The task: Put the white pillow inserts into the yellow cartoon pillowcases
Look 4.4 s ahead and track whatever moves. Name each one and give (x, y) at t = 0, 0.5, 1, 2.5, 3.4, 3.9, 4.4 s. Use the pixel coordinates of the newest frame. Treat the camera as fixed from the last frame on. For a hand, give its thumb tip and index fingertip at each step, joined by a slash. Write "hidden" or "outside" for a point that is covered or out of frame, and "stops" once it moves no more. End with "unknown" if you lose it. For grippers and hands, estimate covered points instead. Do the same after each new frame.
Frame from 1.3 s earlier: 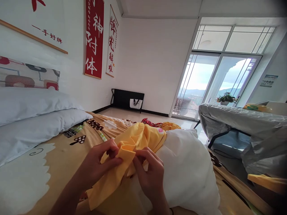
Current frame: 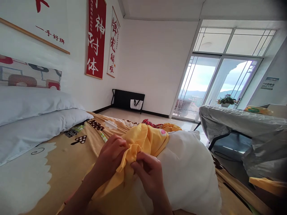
yellow cartoon pillowcase: (135, 150) (133, 150) (134, 150) (101, 142) (78, 142) (83, 118) (102, 206)
white pillow insert: (185, 173) (185, 173) (185, 173) outside outside (216, 210) (192, 204)
left hand: (126, 148)/(126, 151) (129, 163)/(131, 157) (122, 161)/(120, 165) (48, 81)/(51, 71) (45, 64)/(46, 58) unknown
right hand: (131, 162)/(133, 168) (128, 162)/(134, 169) (130, 158)/(131, 162) (178, 114)/(181, 123) (189, 180)/(181, 172) (227, 132)/(222, 136) (144, 191)/(138, 169)

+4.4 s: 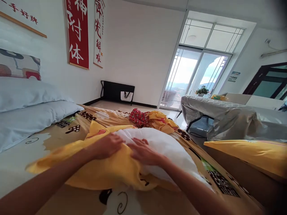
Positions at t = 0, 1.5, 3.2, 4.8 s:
yellow cartoon pillowcase: (103, 164) (96, 172) hidden (128, 124)
white pillow insert: (161, 152) (148, 163) (151, 176) (127, 172)
left hand: (121, 148)/(125, 146) (121, 140)/(122, 134) unknown
right hand: (132, 152)/(129, 141) (128, 186)/(115, 179) (166, 154)/(166, 153) (142, 127)/(143, 128)

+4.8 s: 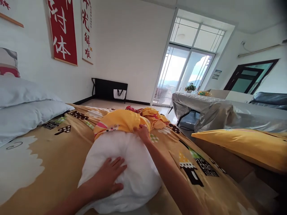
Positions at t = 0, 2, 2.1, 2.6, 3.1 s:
yellow cartoon pillowcase: (122, 121) (120, 171) (120, 174) (118, 167) (120, 133)
left hand: (121, 186)/(127, 168) outside outside unknown
right hand: (137, 124)/(137, 124) (189, 213)/(174, 212) outside (201, 203)/(192, 207) (153, 119)/(151, 119)

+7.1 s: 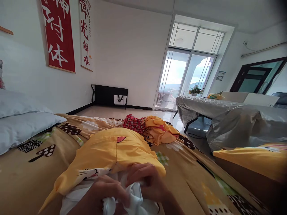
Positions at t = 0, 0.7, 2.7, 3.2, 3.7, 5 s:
white pillow insert: (123, 192) (118, 198) (115, 195) (114, 195) (119, 198) (116, 205)
left hand: (124, 204)/(123, 209) (124, 185)/(117, 195) (111, 157)/(105, 168) (112, 158)/(106, 168) (113, 168)/(108, 178) (102, 200)/(111, 173)
right hand: (128, 197)/(125, 190) (131, 187)/(126, 188) unknown

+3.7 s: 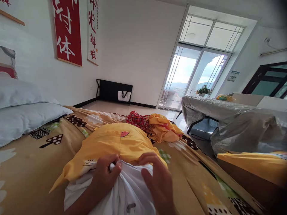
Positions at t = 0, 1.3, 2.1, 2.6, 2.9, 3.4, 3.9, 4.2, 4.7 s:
yellow cartoon pillowcase: (117, 143) (117, 143) (117, 143) (117, 143) (117, 143) (115, 146) (117, 139) (114, 136) (107, 140)
white pillow insert: (123, 188) (120, 193) (120, 191) (116, 195) (111, 196) (113, 197) (120, 186) (127, 180) (125, 183)
left hand: (118, 160)/(113, 169) (108, 188)/(116, 164) (86, 187)/(97, 181) (128, 171)/(122, 181) (104, 162)/(102, 166) (107, 158)/(110, 160) (92, 146)/(92, 146) (89, 145)/(91, 145) (99, 163)/(95, 166)
right hand: (143, 169)/(136, 167) (124, 176)/(123, 182) (150, 173)/(143, 179) unknown

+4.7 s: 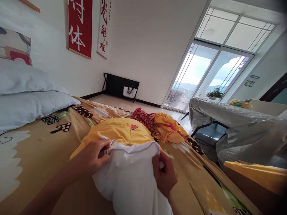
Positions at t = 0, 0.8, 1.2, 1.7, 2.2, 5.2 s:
yellow cartoon pillowcase: (117, 133) (124, 138) (126, 137) (123, 137) (125, 138) hidden
white pillow insert: (131, 176) (128, 191) (126, 187) (120, 184) (115, 188) hidden
left hand: (106, 154)/(103, 156) (122, 158)/(125, 161) (121, 152)/(120, 153) (97, 147)/(101, 149) (116, 151)/(124, 148) (170, 137)/(173, 160)
right hand: (156, 155)/(155, 152) (130, 152)/(127, 156) (128, 154)/(122, 155) (157, 197)/(154, 151) (130, 192)/(119, 177) unknown

